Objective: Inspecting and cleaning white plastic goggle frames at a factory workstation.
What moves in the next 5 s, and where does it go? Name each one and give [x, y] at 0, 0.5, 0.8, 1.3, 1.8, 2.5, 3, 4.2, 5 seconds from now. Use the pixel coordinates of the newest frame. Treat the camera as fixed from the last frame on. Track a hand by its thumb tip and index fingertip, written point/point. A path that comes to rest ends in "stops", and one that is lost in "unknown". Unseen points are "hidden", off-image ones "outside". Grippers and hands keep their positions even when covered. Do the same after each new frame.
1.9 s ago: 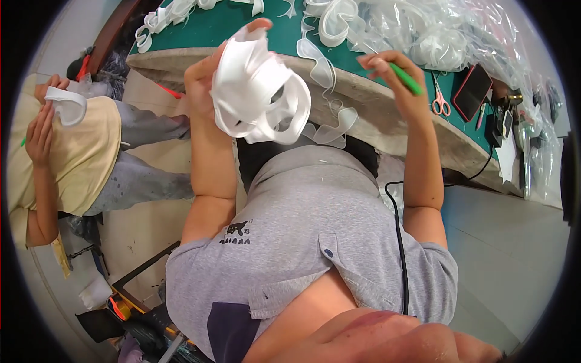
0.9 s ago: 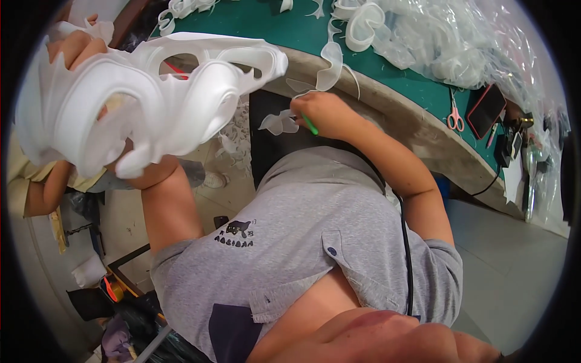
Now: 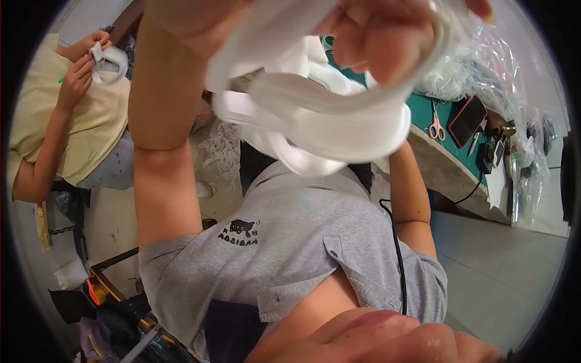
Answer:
green-handled trimming tool: [352, 118] [386, 110] [406, 134] [438, 123] [364, 141] [492, 88] hidden [374, 151] [366, 145]
white molded sheet of goggle frames: [309, 104] [306, 140] [345, 156] [359, 116] [319, 124] [321, 146] [321, 146] [302, 143] [310, 122]
left hand: [276, 38]/[327, 28] [281, 116]/[302, 106] [375, 123]/[425, 94] [308, 99]/[316, 81] [296, 108]/[306, 108] [265, 77]/[218, 45] [254, 76]/[190, 58] [288, 143]/[292, 138] [305, 117]/[314, 110]
right hand: [347, 109]/[347, 113] [363, 95]/[374, 103] [371, 134]/[354, 102] [412, 115]/[424, 112] [349, 123]/[349, 113] [463, 46]/[460, 13] unknown

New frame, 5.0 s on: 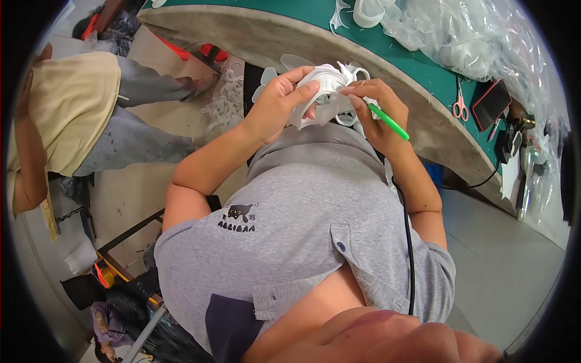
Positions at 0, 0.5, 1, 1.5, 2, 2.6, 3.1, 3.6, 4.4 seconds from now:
green-handled trimming tool: [389, 122] [390, 100] [386, 134] [483, 107] [498, 148] [450, 217] [445, 143] [400, 97] [478, 150]
white molded sheet of goggle frames: [329, 95] [332, 97] [337, 83] [334, 106] [350, 106] [344, 103] [379, 113] [351, 105] [358, 94]
white goggle frame: hidden hidden [331, 103] [450, 66] [463, 109] [433, 201] hidden hidden hidden
left hand: [318, 84]/[328, 75] [316, 88]/[331, 86] [309, 71]/[333, 59] [275, 84]/[273, 88] [308, 102]/[300, 101] [295, 77]/[291, 71] [325, 74]/[333, 79] [333, 81]/[346, 65] [296, 60]/[307, 58]
right hand: [355, 96]/[353, 91] [356, 81]/[355, 77] [355, 102]/[371, 102] [474, 73]/[469, 67] [488, 112]/[481, 105] [440, 207]/[445, 211] [420, 118]/[413, 110] [372, 79]/[372, 73] [491, 112]/[500, 126]

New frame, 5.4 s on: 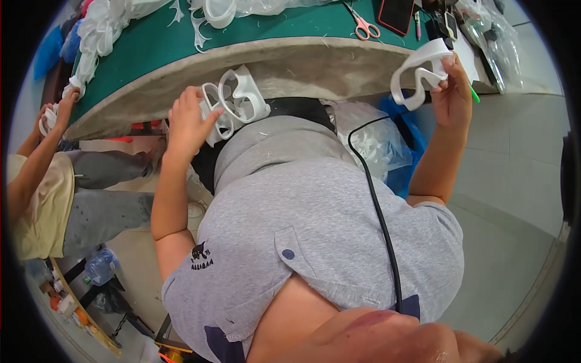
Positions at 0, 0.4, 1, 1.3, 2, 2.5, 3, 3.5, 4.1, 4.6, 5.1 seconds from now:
green-handled trimming tool: [474, 94] [423, 64] [418, 59] [425, 63] [441, 130] [382, 73] [274, 65] [277, 72] [301, 73] [392, 6] [470, 79]
white molded sheet of goggle frames: [231, 102] [204, 114] [204, 114] [204, 114] [204, 114] [216, 110] [199, 112] [205, 113] [213, 108] [217, 110] [228, 108]
white goggle frame: [421, 73] [340, 48] [334, 46] [352, 52] [408, 129] hidden hidden hidden hidden hidden hidden
white goggle frame: hidden hidden hidden hidden hidden hidden hidden hidden [250, 59] [331, 10] [401, 52]
left hand: [219, 104]/[208, 95] [321, 95]/[315, 93] [281, 64]/[300, 87] [252, 76]/[265, 88] [164, 143]/[159, 134] [202, 116]/[197, 108] [202, 90]/[219, 86] [205, 94]/[216, 74] [207, 92]/[217, 79] [212, 109]/[215, 105] [213, 110]/[206, 102]
right hand: [449, 61]/[445, 56] [385, 34]/[370, 24] [379, 31]/[368, 24] [387, 34]/[380, 32] [426, 127]/[432, 125] [364, 60]/[342, 62] [240, 72]/[235, 68] [246, 72]/[240, 66] [269, 40]/[271, 28] outside [441, 49]/[440, 40]

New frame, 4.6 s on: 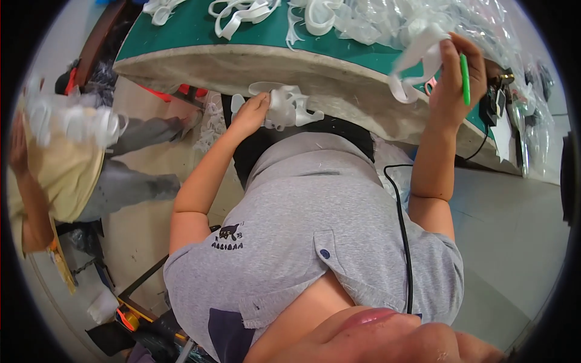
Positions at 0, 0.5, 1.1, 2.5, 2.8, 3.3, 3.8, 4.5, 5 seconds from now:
green-handled trimming tool: [465, 80] [502, 157] [477, 169] [386, 95] [376, 115] [370, 115] [372, 74] [441, 99] [415, 65]
white molded sheet of goggle frames: [286, 106] [294, 108] [364, 112] [306, 111] [307, 108] [304, 108] [314, 117] [296, 107] [315, 111]
white goggle frame: [418, 64] [456, 117] hidden hidden hidden hidden hidden hidden hidden
white goggle frame: hidden hidden [309, 105] [312, 111] [310, 106] [308, 107] [321, 117] [380, 84] [357, 76]
left hand: [270, 102]/[273, 99] [270, 104]/[266, 94] [306, 100]/[300, 67] [303, 88]/[311, 84] [301, 93]/[309, 90] [304, 90]/[311, 79] [310, 112]/[322, 88] [270, 72]/[288, 78] [330, 108]/[329, 104]
right hand: [448, 42]/[451, 37] [487, 126]/[489, 118] [461, 149]/[459, 132] [348, 90]/[341, 87] [338, 99]/[338, 91] [337, 95]/[338, 88] [344, 79]/[335, 80] [424, 59]/[431, 54] [391, 44]/[390, 37]

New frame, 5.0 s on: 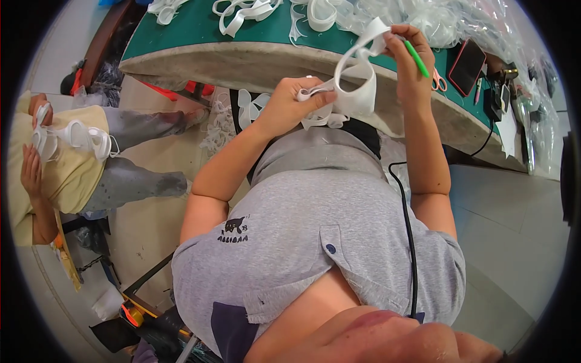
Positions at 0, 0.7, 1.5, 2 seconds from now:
green-handled trimming tool: [416, 58] [382, 106] [402, 84] [373, 99]
white molded sheet of goggle frames: [318, 104] [298, 98] [305, 101] [309, 113]
white goggle frame: [360, 71] [331, 95] [351, 76] [310, 83]
left hand: [333, 103]/[332, 99] [309, 94]/[314, 94] [296, 106]/[290, 69] [325, 94]/[330, 89]
right hand: [392, 38]/[391, 32] [360, 78]/[357, 69] [366, 61]/[370, 52] [341, 88]/[345, 82]

